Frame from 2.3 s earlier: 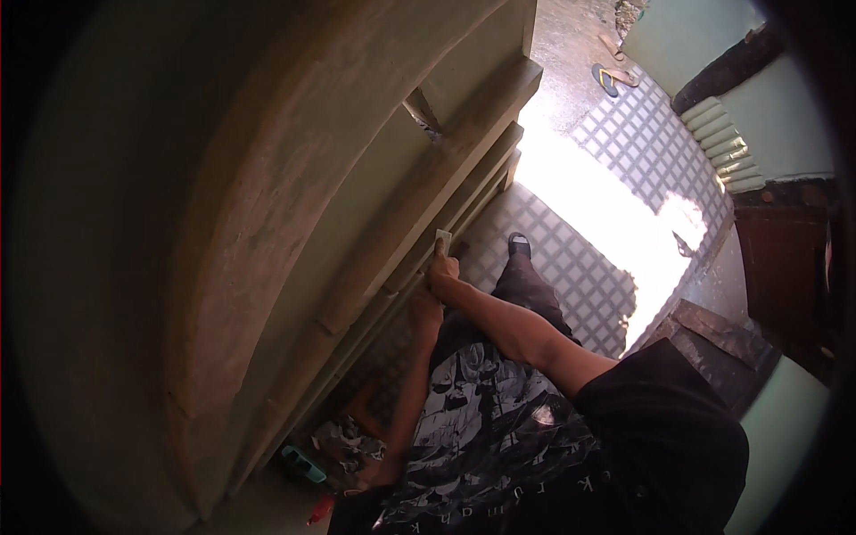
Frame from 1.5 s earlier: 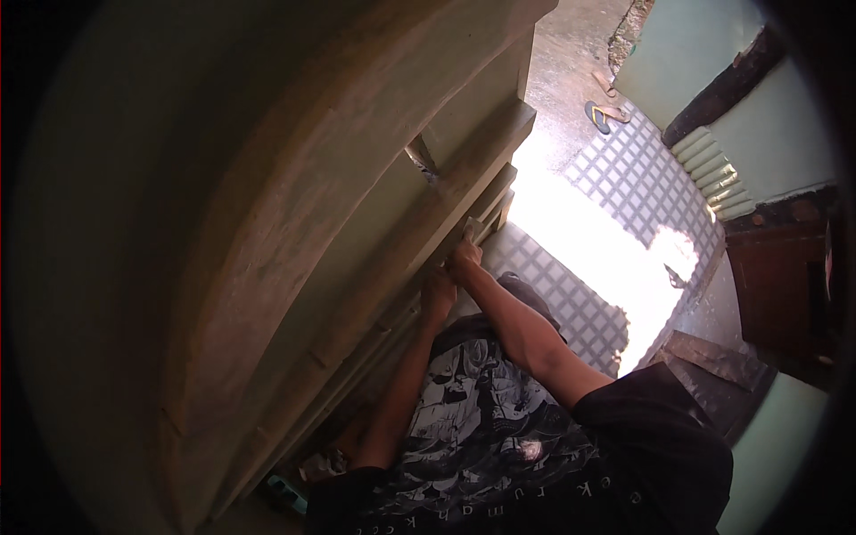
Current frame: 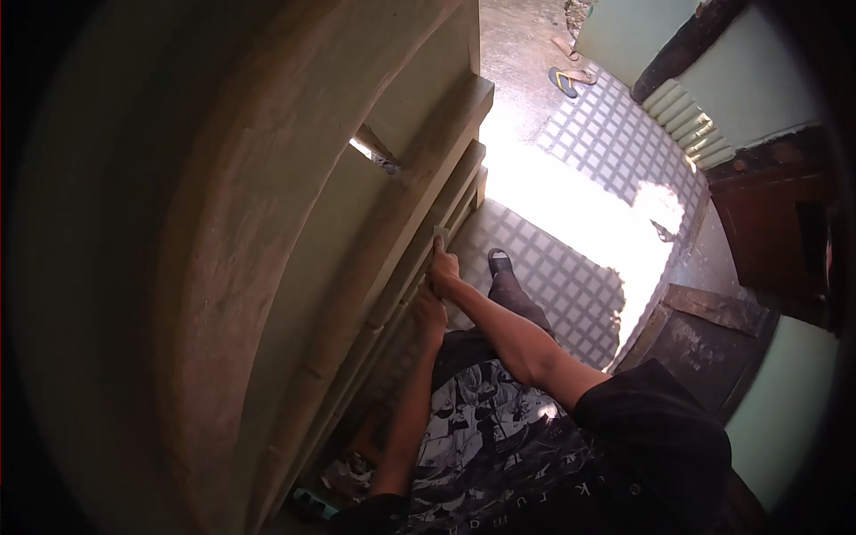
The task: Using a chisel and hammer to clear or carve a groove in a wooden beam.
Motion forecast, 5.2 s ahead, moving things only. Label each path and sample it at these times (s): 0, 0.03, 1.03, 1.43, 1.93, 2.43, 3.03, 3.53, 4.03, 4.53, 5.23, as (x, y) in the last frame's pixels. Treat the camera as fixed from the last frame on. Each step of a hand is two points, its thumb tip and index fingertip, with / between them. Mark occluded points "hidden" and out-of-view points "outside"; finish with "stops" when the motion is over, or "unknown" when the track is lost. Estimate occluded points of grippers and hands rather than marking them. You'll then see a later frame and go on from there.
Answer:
flat steel chisel with black and yellow handle: (437, 250) (437, 250) (472, 206) (470, 196) (534, 223) (481, 260) (557, 300) (440, 307) (418, 302) (417, 303) (415, 294)
left hand: (437, 290)/(428, 289) (436, 291)/(427, 289) (460, 225)/(463, 236) (460, 217)/(454, 217) (432, 342)/(430, 326) (420, 344)/(403, 337) (460, 305)/(452, 286) (448, 368)/(439, 359) (425, 391)/(421, 385) (427, 350)/(425, 342) (446, 366)/(443, 360)
right hand: (438, 237)/(434, 261) (438, 237)/(433, 261) (476, 173)/(461, 201) (474, 165)/(464, 190) (523, 227)/(528, 209) (476, 277)/(469, 253) (542, 302)/(537, 285) (443, 318)/(427, 301) (425, 319)/(409, 302) (424, 319)/(409, 304) (423, 310)/(410, 285)

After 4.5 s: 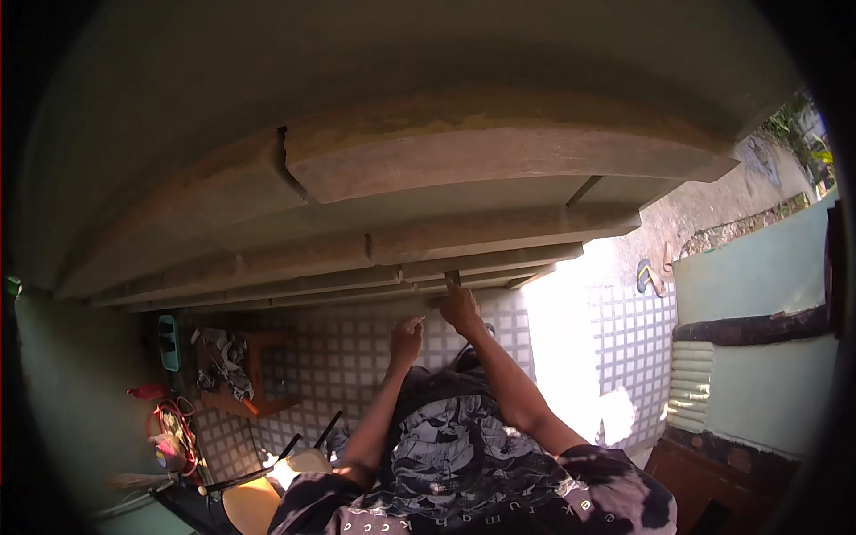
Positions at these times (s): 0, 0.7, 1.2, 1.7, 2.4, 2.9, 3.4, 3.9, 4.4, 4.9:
left hand: (418, 325)/(420, 318) (420, 348)/(421, 342) (423, 334)/(427, 325) (435, 309)/(438, 299) (411, 300)/(414, 290) (397, 295)/(404, 290) (388, 304)/(398, 300) (402, 306)/(410, 296) (443, 313)/(462, 294) (450, 290)/(457, 304)
right hand: (448, 301)/(447, 281) (454, 295)/(462, 271) (450, 297)/(454, 287) (440, 299)/(452, 284) (446, 303)/(443, 290) (436, 306)/(436, 296) (434, 303)/(439, 286) (438, 310)/(450, 292) (463, 297)/(465, 298) (457, 299)/(454, 312)

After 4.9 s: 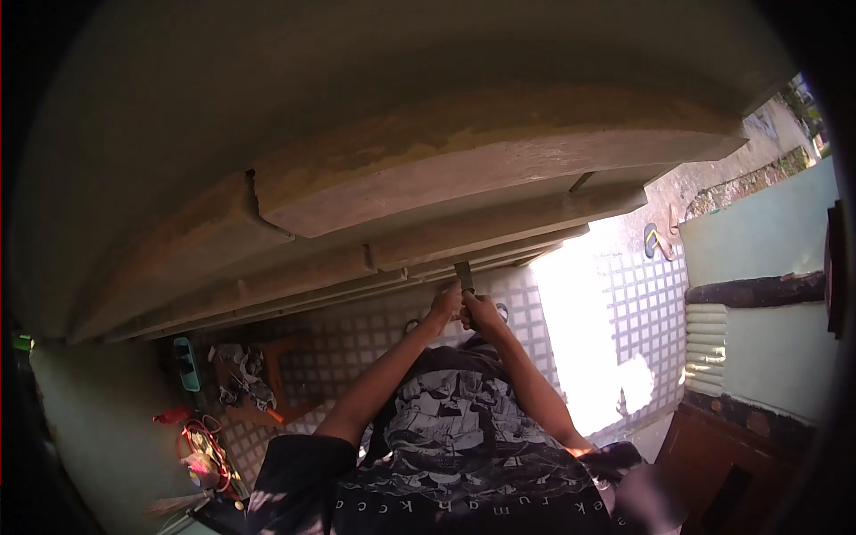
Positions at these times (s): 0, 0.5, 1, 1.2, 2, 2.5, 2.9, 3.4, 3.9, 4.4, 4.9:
left hand: (456, 282)/(465, 294) (462, 268)/(475, 277) (460, 251)/(470, 262) (459, 257)/(472, 272) (466, 258)/(475, 274) (466, 261)/(478, 277) (454, 260)/(467, 276) (458, 262)/(471, 279) (453, 266)/(465, 281) stops

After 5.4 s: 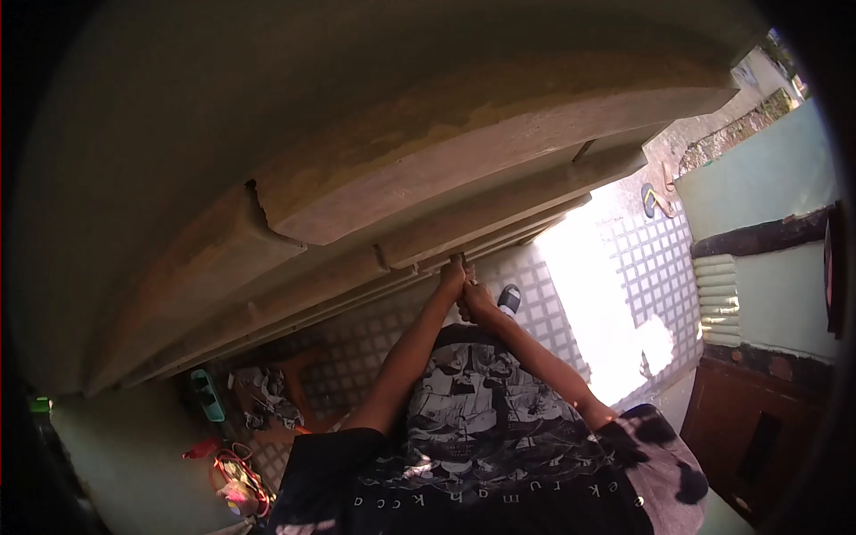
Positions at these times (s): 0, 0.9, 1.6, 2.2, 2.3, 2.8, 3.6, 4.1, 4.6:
flat steel chisel with black and yellow handle: (465, 273) (472, 265) (474, 270) (476, 265) (478, 265) (481, 263) (482, 277) (471, 268) (468, 273)
left hand: (457, 250)/(465, 266) (467, 246)/(468, 259) (468, 250)/(473, 264) (467, 244)/(472, 258) (467, 245)/(473, 259) (472, 245)/(476, 255) (471, 258)/(479, 270) (453, 270)/(461, 281) (425, 283)/(429, 290)
right hand: (463, 281)/(462, 294) (471, 272)/(468, 288) (473, 278)/(470, 295) (473, 273)/(469, 289) (474, 274)/(470, 291) (478, 272)/(473, 287) (479, 282)/(477, 301) (472, 276)/(476, 275) (467, 285)/(469, 282)

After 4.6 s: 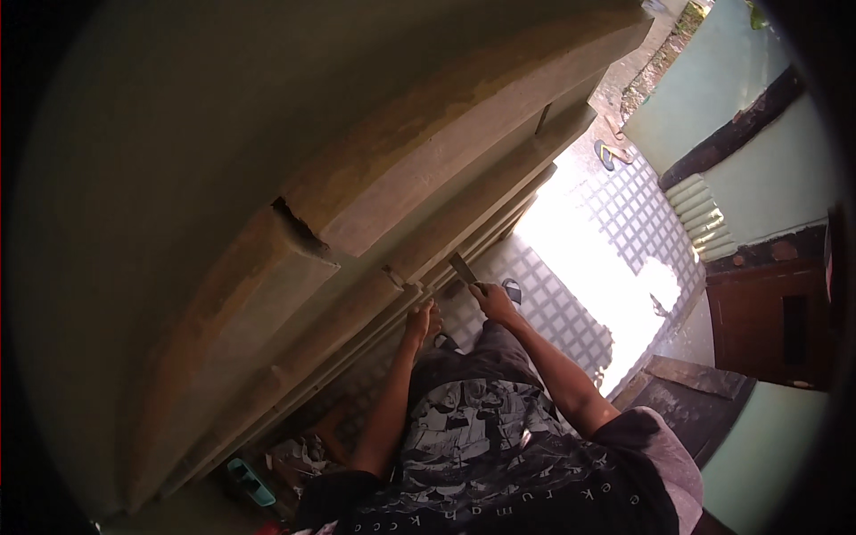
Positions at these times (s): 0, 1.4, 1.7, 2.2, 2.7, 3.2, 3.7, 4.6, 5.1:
flat steel chisel with black and yellow handle: (468, 276) (434, 296) (426, 298) (425, 291) (428, 293) (430, 292) (442, 279) (435, 290) (451, 279)
left hand: (430, 300)/(435, 306) (412, 315)/(422, 326) (410, 315)/(410, 322) (409, 303)/(411, 309) (422, 295)/(421, 308) (423, 294)/(418, 308) (435, 283)/(430, 299) (431, 292)/(425, 308) (444, 283)/(441, 301)
right hand: (471, 287)/(472, 284) (422, 289)/(424, 296) (425, 286)/(422, 291) (435, 275)/(432, 283) (441, 274)/(437, 287) (442, 272)/(437, 283) (453, 262)/(446, 269) (449, 270)/(442, 279) (460, 259)/(456, 268)

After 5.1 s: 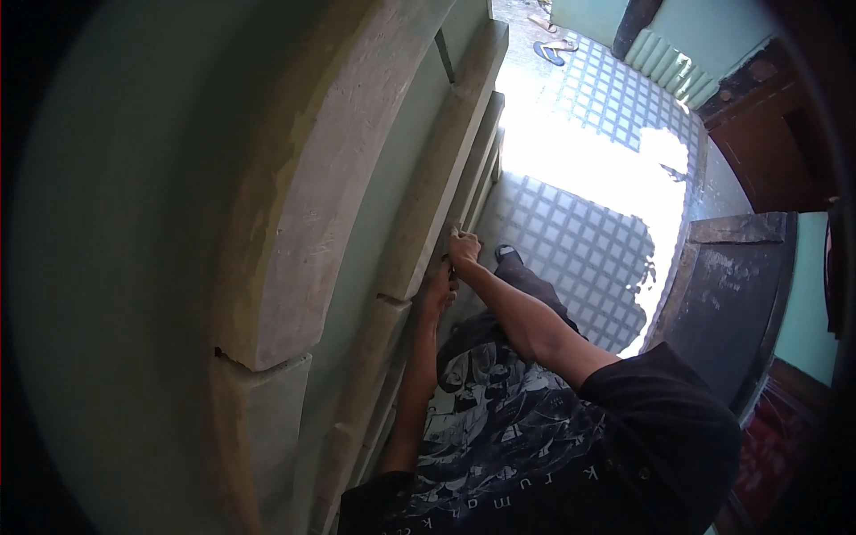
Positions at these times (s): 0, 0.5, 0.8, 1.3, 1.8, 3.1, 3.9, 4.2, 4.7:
flat steel chisel with black and yellow handle: (453, 250) (443, 270) (448, 255) (453, 243) (444, 275) (455, 266) (465, 244) (455, 264) (455, 274)
left hand: (448, 258)/(453, 276) (440, 279)/(446, 297) (441, 268)/(447, 287) (448, 255)/(453, 273) (438, 278)/(439, 299) (453, 274)/(456, 294) (463, 253)/(467, 276) (454, 273)/(458, 294) (452, 280)/(457, 302)
right hand: (453, 228)/(455, 236) (448, 251)/(449, 257) (449, 239)/(449, 249) (455, 227)/(456, 237) (445, 253)/(447, 258) (455, 246)/(457, 256) (465, 225)/(465, 238) (457, 245)/(458, 256) (456, 254)/(456, 265)

